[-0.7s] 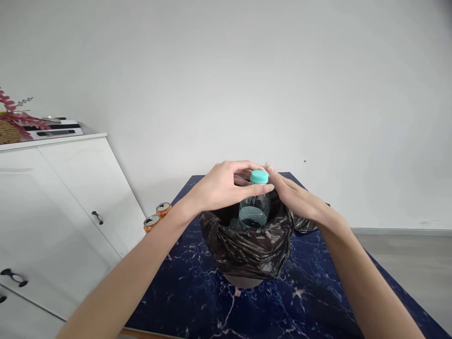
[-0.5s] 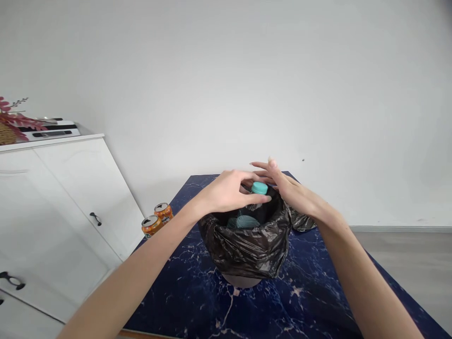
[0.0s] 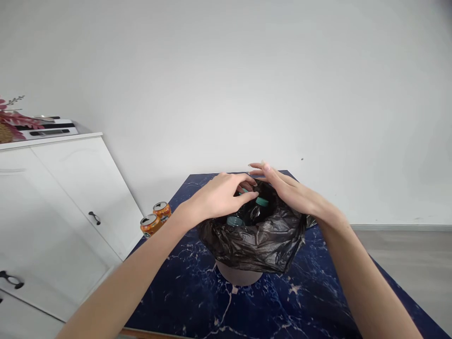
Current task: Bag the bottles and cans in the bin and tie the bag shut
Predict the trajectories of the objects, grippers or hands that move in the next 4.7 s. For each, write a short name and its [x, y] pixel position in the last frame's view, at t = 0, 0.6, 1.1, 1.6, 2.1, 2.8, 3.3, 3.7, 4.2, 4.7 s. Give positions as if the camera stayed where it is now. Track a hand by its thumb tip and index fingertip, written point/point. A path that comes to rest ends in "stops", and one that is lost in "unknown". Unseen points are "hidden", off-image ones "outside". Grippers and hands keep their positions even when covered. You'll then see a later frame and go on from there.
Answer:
orange soda can: [150, 226] [150, 226] [150, 226] [135, 227] [223, 201] [227, 219] stops
orange soda can: [162, 212] [162, 212] [162, 212] [162, 212] [162, 212] [162, 212] [164, 217] [158, 182] [231, 192] [242, 204]
left hand: [259, 196]/[261, 190] [261, 250]/[264, 219] [162, 214]/[139, 202] [146, 225]/[122, 214] [234, 198]/[235, 174] [207, 171]/[210, 164] [170, 211]/[165, 204] [161, 183]/[147, 168] [236, 205]/[252, 168] [221, 190]/[222, 170]
right hand: [262, 164]/[248, 164] [251, 174]/[240, 174] [248, 176]/[240, 175] [248, 177]/[241, 174] [249, 175]/[237, 176] [249, 176]/[241, 176] [248, 177]/[240, 176] [247, 177]/[240, 176] [250, 174]/[239, 179] [261, 169]/[252, 174]

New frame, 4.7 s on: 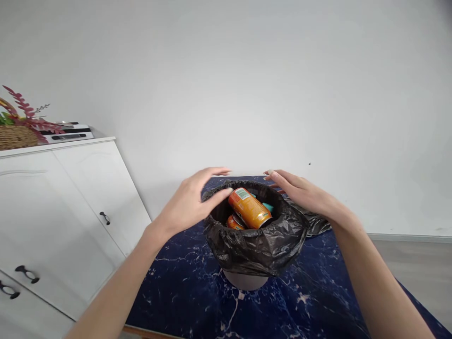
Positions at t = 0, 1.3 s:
black plastic bin liner: [254, 247] [247, 212]
left hand: [230, 193]/[231, 174] [180, 171]/[176, 174]
right hand: [269, 173]/[260, 177] [311, 163]/[320, 152]

